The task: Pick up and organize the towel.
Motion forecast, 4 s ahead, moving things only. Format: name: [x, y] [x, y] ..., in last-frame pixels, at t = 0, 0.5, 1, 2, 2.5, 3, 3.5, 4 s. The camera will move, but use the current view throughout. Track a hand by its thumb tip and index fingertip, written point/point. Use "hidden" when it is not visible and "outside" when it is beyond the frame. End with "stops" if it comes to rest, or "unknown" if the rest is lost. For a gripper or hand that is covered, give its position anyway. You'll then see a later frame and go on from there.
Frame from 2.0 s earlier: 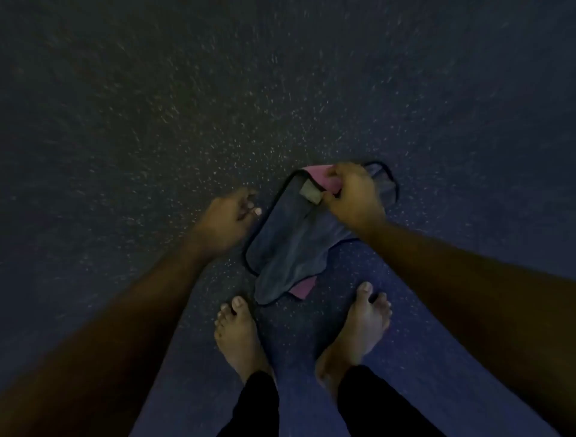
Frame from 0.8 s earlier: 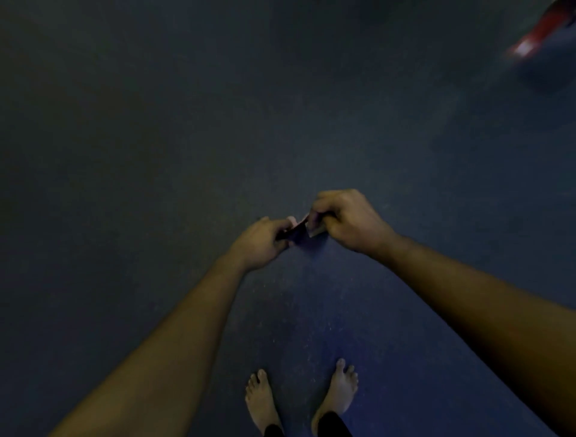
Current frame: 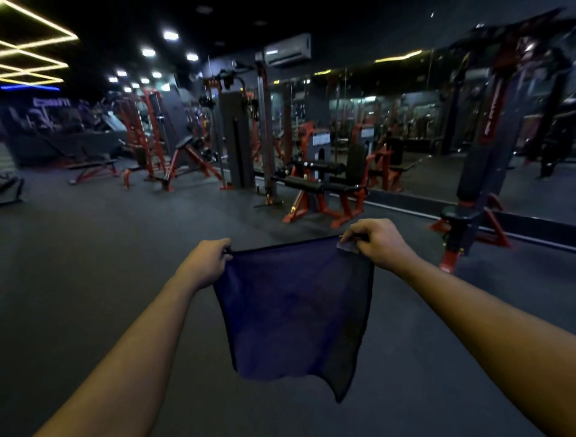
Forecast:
pink and grey towel: [295, 311] [288, 282] [293, 308] [298, 308] [321, 314] [352, 290] [354, 315] [320, 306]
left hand: [225, 256]/[224, 258] [220, 197]/[215, 201] [271, 214]/[270, 211] [285, 230]/[294, 218] [281, 277]/[285, 256] [316, 274]/[321, 258] [312, 254]/[304, 247] [295, 229]/[292, 225]
right hand: [362, 245]/[345, 244] [359, 207]/[349, 204] [320, 233]/[310, 228] [302, 239]/[304, 215] [324, 236]/[311, 215] [353, 220]/[343, 216] [386, 238]/[358, 241] [354, 242]/[353, 237]

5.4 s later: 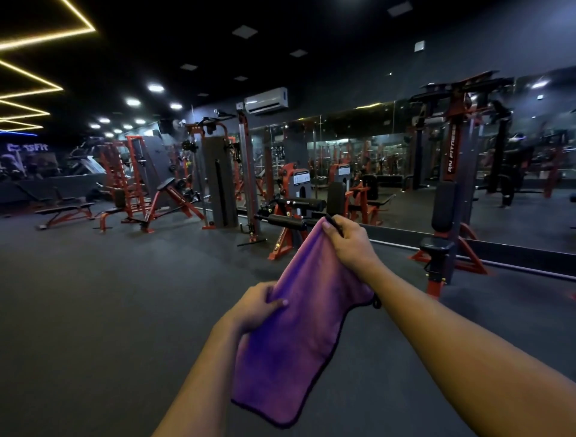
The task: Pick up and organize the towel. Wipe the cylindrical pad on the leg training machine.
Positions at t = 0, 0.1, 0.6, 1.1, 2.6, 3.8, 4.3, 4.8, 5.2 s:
pink and grey towel: [299, 323] [308, 316] [321, 289] [322, 277] [316, 297] [283, 253] [270, 230] [253, 214] [252, 206]
left hand: [289, 297]/[291, 293] [289, 305]/[291, 303] [268, 292]/[264, 301] [244, 257]/[229, 268] [290, 292]/[290, 283] [264, 235]/[264, 233] [257, 220]/[256, 217] [242, 207]/[242, 206] [242, 201]/[243, 200]
right hand: [324, 222]/[322, 231] [329, 217]/[327, 226] [384, 207]/[379, 212] [416, 221]/[410, 235] [323, 240]/[315, 238] [288, 235]/[293, 228] [275, 217]/[278, 213] [257, 206]/[259, 202] [255, 201]/[257, 199]

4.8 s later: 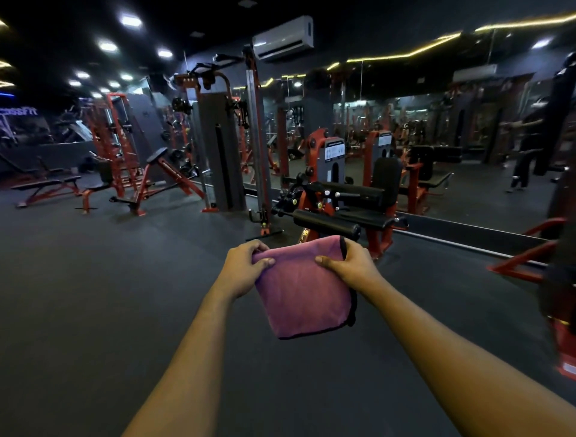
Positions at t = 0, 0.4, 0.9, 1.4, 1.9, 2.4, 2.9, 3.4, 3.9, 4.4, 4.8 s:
pink and grey towel: [305, 287] [284, 227] [271, 209] [291, 203] [307, 197] [305, 207] [308, 210] [308, 210] [312, 210] [305, 208] [305, 210]
left hand: [271, 262]/[269, 257] [262, 215]/[262, 212] [254, 202]/[255, 200] [272, 192]/[272, 192] [291, 196]/[293, 197] [292, 215]/[303, 212] stops
right hand: [316, 260]/[321, 248] [290, 214]/[294, 208] [274, 200]/[275, 197] [294, 196]/[294, 195] [299, 200]/[301, 198] [295, 205]/[306, 205] [300, 207]/[309, 209] [298, 206]/[307, 209] [305, 207]/[312, 210] [298, 203]/[306, 206] [298, 206]/[306, 208]

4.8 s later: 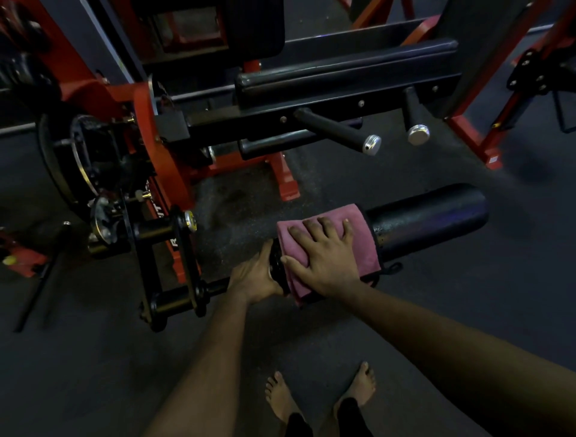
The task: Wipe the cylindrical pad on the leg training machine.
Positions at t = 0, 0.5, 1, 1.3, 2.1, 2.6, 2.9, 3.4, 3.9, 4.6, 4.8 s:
pink and grey towel: [328, 250] [330, 250] [337, 243] [342, 242] [349, 240] [331, 250] [361, 240] [351, 243] [355, 246] [371, 238] [368, 240]
left hand: [292, 289]/[277, 242] [292, 291]/[277, 241] [290, 294]/[275, 241] [290, 296]/[275, 240] [291, 297]/[277, 240] [288, 293]/[276, 244] [290, 295]/[276, 238] [290, 295]/[276, 239] [290, 297]/[277, 238] [292, 237]/[285, 221] [296, 243]/[288, 230]
right hand: [286, 256]/[295, 227] [289, 247]/[296, 230] [297, 233]/[299, 228] [307, 238]/[306, 228] [314, 230]/[315, 225] [297, 255]/[298, 237] [334, 234]/[336, 219] [320, 239]/[321, 224] [322, 245]/[324, 227] [344, 238]/[342, 217] [339, 242]/[335, 223]

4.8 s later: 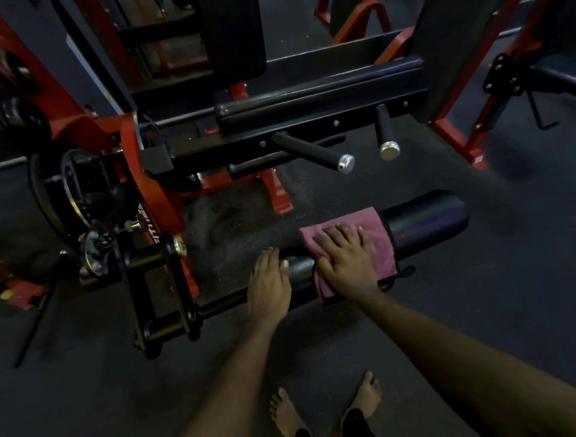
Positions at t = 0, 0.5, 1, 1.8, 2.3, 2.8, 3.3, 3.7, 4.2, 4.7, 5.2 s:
pink and grey towel: [351, 252] [361, 247] [372, 241] [390, 233] [417, 221] [394, 230] [409, 230] [453, 212] [456, 211] [433, 220] [415, 229]
left hand: [282, 260]/[275, 248] [280, 262]/[271, 251] [294, 254]/[279, 252] [294, 253]/[279, 251] [333, 241]/[318, 236] stops
right hand: [324, 257]/[319, 238] [330, 250]/[327, 235] [343, 239]/[339, 229] [361, 231]/[356, 222] [392, 214]/[388, 210] [369, 235]/[361, 223] [382, 231]/[377, 220] [429, 199]/[423, 194] [433, 201]/[424, 192] [411, 221]/[403, 204] [395, 237]/[386, 217]

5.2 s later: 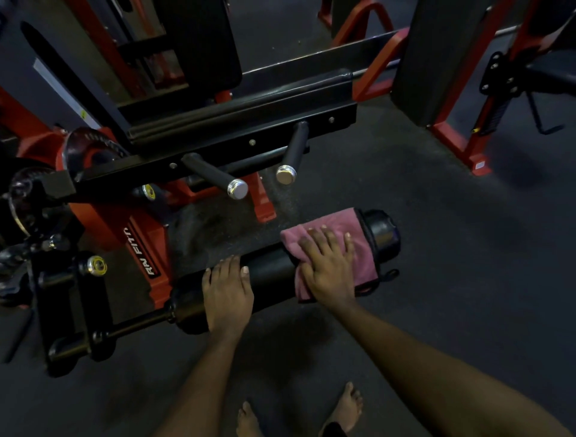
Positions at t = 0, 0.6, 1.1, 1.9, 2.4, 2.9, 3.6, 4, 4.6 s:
pink and grey towel: [330, 254] [341, 251] [343, 241] [370, 236] [327, 249] [264, 273] [202, 294] [210, 290] [206, 295]
left hand: [241, 270]/[235, 263] [244, 278]/[234, 264] [247, 285]/[235, 267] [205, 288]/[195, 276] [165, 302]/[168, 289] [166, 305]/[171, 287] [125, 287]/[140, 277] [275, 268]/[250, 252] [246, 273]/[231, 269]
right hand: [306, 263]/[304, 240] [315, 259]/[312, 239] [316, 240]/[313, 232] [346, 228]/[344, 219] [305, 249]/[303, 233] [236, 282]/[236, 260] [182, 278]/[185, 272] [339, 239]/[345, 226] [356, 231]/[357, 219]

